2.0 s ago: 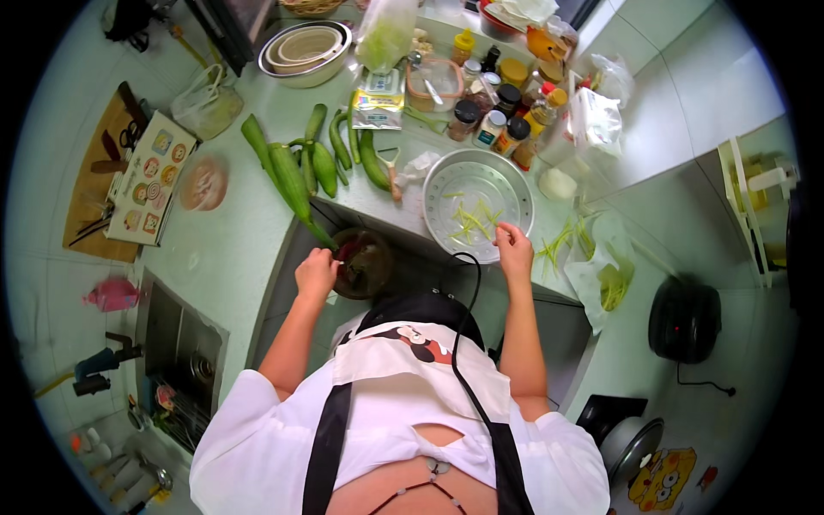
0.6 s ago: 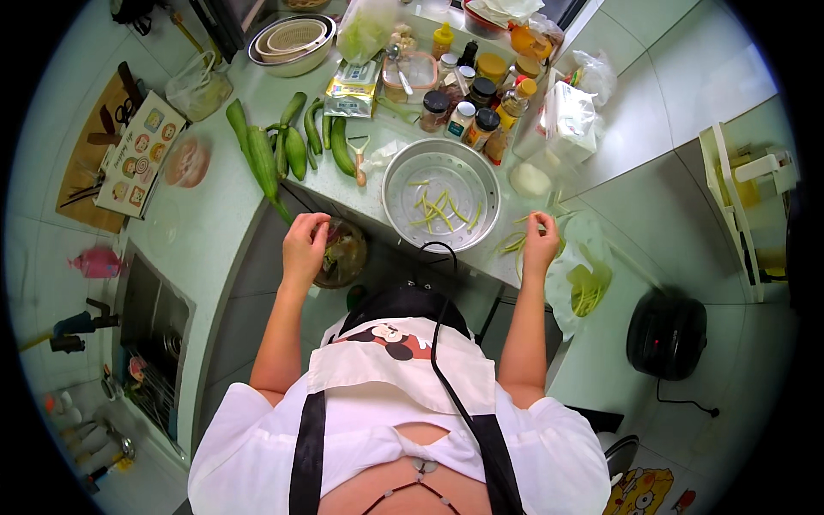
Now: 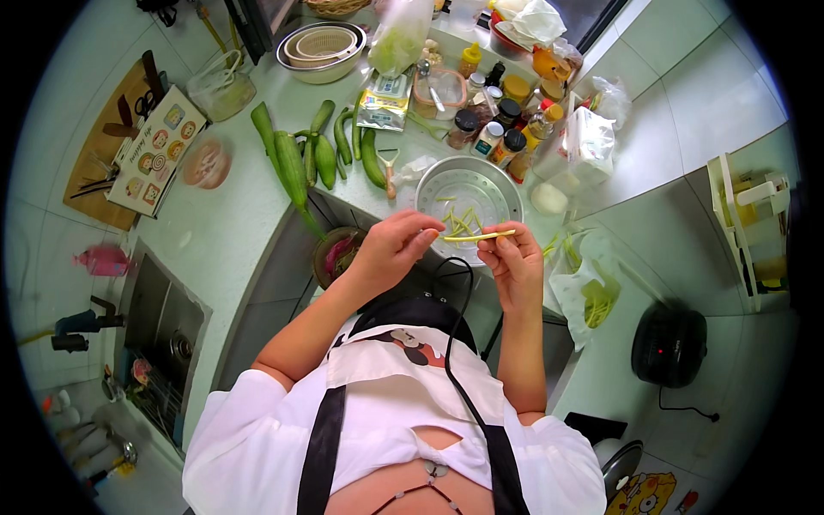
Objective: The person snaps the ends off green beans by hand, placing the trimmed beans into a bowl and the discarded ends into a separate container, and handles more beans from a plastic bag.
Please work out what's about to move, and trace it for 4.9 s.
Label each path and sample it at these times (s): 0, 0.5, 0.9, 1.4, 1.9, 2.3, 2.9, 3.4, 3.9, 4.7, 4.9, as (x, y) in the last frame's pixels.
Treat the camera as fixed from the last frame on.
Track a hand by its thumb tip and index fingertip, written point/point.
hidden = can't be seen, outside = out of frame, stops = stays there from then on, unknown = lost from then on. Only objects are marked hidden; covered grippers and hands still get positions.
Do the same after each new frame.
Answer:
short green bean: (479, 237) (443, 235) (434, 248) (455, 247) (476, 253) (496, 247) (496, 256) (498, 256) (498, 245) (475, 226) (468, 221)
left hand: (432, 236)/(439, 229) (409, 237)/(409, 230) (417, 236)/(415, 228) (433, 249)/(434, 245) (455, 257)/(454, 257) (477, 246)/(474, 246) (478, 254)/(480, 251) (480, 255)/(480, 254) (484, 248)/(483, 247) (461, 248)/(457, 236) (450, 242)/(450, 232)
right hand: (504, 237)/(498, 227) (473, 242)/(469, 234) (440, 271)/(441, 265) (454, 268)/(457, 234) (475, 259)/(478, 244) (503, 259)/(501, 242) (495, 268)/(497, 248) (496, 275)/(500, 250) (498, 249)/(501, 238) (489, 222)/(491, 215) (483, 219)/(485, 215)

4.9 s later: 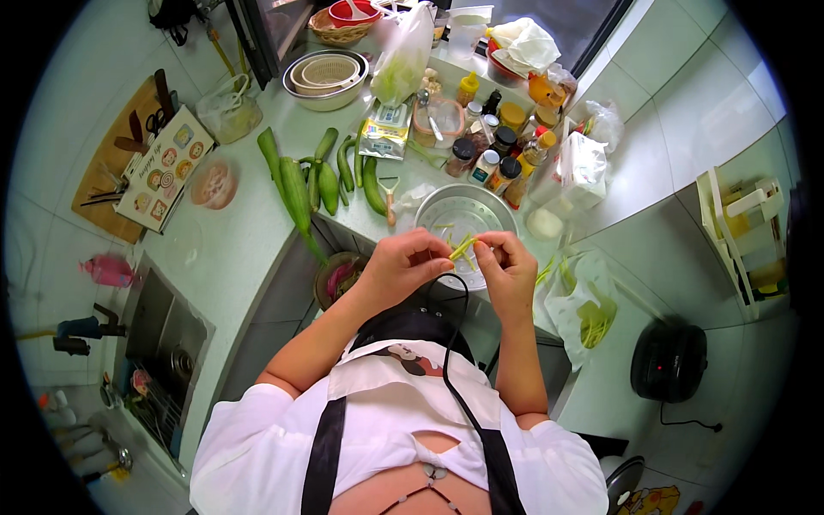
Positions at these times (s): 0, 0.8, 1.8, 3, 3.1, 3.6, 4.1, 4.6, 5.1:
short green bean: (462, 247) (430, 249) (415, 254) (396, 250) (395, 250) (386, 253) (431, 258) hidden hidden
left hand: (446, 267)/(446, 257) (419, 246)/(418, 238) (418, 257)/(410, 248) (382, 256)/(384, 247) (380, 258)/(383, 249) (379, 261)/(376, 253) (346, 277)/(341, 274) (333, 290)/(332, 282) (368, 267)/(368, 262)
right hand: (477, 245)/(479, 241) (437, 270)/(442, 261) (423, 269)/(432, 263) (407, 258)/(412, 253) (407, 256)/(411, 252) (398, 263)/(399, 255) (432, 262)/(430, 250) (484, 313)/(484, 306) (517, 281)/(521, 282)

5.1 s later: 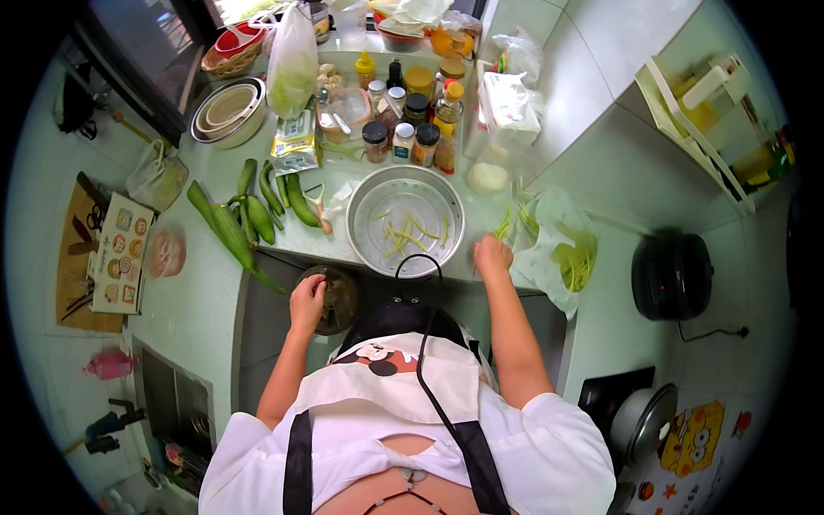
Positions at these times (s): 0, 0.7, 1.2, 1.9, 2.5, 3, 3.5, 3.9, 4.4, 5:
long curved green bean: (502, 228) (493, 204) (498, 182) (507, 188) (495, 193) (465, 228) (459, 228) (458, 227) (455, 217) (465, 204)
left hand: (322, 283)/(321, 277) (371, 249)/(371, 242) (424, 217)/(430, 205) (419, 212)/(416, 205) (425, 210)/(427, 193) (402, 197)/(408, 184) (416, 210)/(419, 182) (413, 213)/(421, 203) (414, 228)/(418, 203) (320, 283)/(318, 275)
right hand: (479, 245)/(484, 245) (489, 206)/(490, 211) (483, 198)/(485, 186) (487, 196)/(486, 188) (480, 197)/(479, 198) (466, 226)/(460, 222) (456, 228)/(452, 222) (454, 227)/(451, 222) (461, 215)/(454, 210) (471, 200)/(463, 199)

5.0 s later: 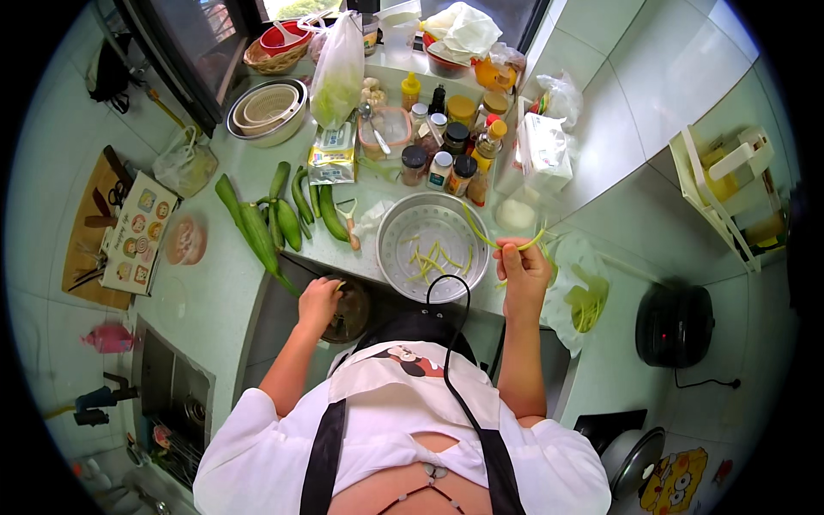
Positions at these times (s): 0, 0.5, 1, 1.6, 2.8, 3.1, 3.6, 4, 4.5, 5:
long curved green bean: (501, 246) (494, 254) (490, 259) (472, 266) (443, 249) (452, 260) hidden hidden hidden hidden
left hand: (341, 294)/(340, 286) (317, 311)/(312, 308) (371, 267)/(371, 260) (448, 260)/(472, 246) (336, 288)/(334, 291) (312, 305)/(307, 311) (306, 304)/(308, 306) (321, 291)/(323, 291) (330, 280)/(333, 279) (330, 277)/(333, 277)
right hand: (508, 243)/(499, 239) (504, 247)/(492, 249) (477, 267)/(487, 268) (471, 280)/(487, 277) (450, 258)/(453, 251) (464, 263)/(467, 255) (503, 282)/(508, 275) (507, 276)/(509, 273) (506, 284)/(510, 278) (507, 274)/(513, 268)

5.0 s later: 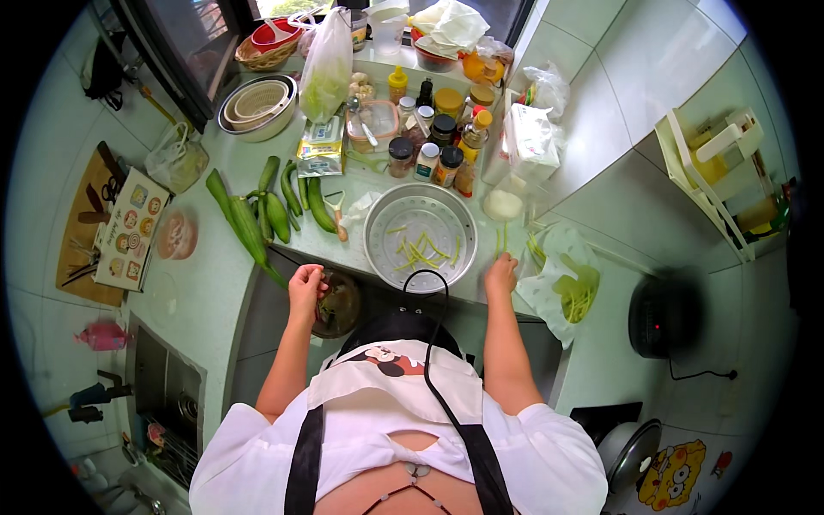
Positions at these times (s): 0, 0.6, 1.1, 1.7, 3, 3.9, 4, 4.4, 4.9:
long green bean: (505, 241) (498, 220) (448, 221) (435, 230) (444, 228) (510, 214) (508, 216) (478, 228) (459, 238)
left hand: (318, 269)/(321, 268) (332, 248)/(337, 242) (396, 214)/(397, 186) (411, 215)/(416, 201) (439, 243)/(427, 237) (308, 302)/(302, 303) (312, 302)/(305, 303) (406, 248)/(406, 235) (427, 247)/(425, 239)
right hand: (497, 265)/(503, 259) (498, 239)/(499, 240) (479, 260)/(481, 248) (456, 267)/(459, 256) (466, 248)/(470, 241) (500, 225)/(493, 217) (497, 228)/(491, 218) (463, 238)/(458, 228) (473, 232)/(475, 219)

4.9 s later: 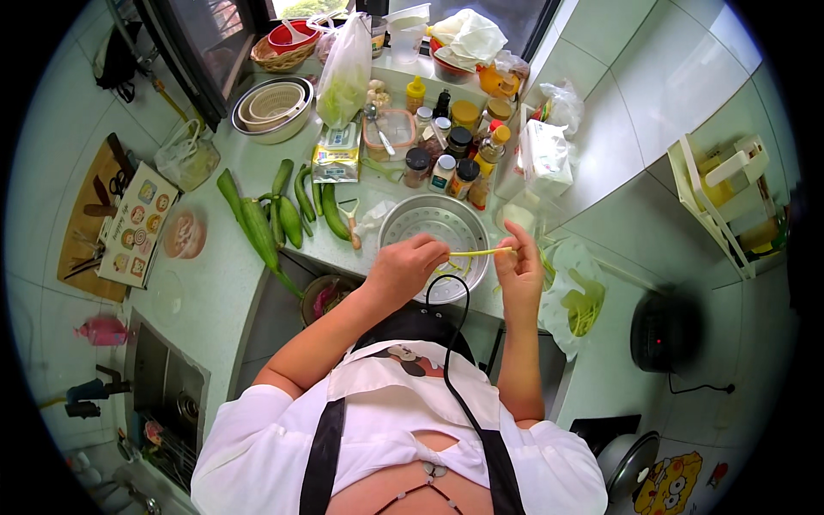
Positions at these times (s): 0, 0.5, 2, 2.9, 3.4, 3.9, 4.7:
long green bean: (479, 252) (444, 251) (455, 246) (460, 249) stops
left hand: (446, 259)/(445, 252) (431, 242)/(434, 236) (439, 244)/(442, 221) (455, 252)/(459, 221) (461, 253)/(461, 232) (459, 250)/(464, 234) (463, 253)/(464, 240)
right hand: (492, 247)/(494, 234) (449, 279)/(448, 272) (469, 267)/(471, 263) (469, 267)/(466, 271) (472, 270)/(474, 267) stops

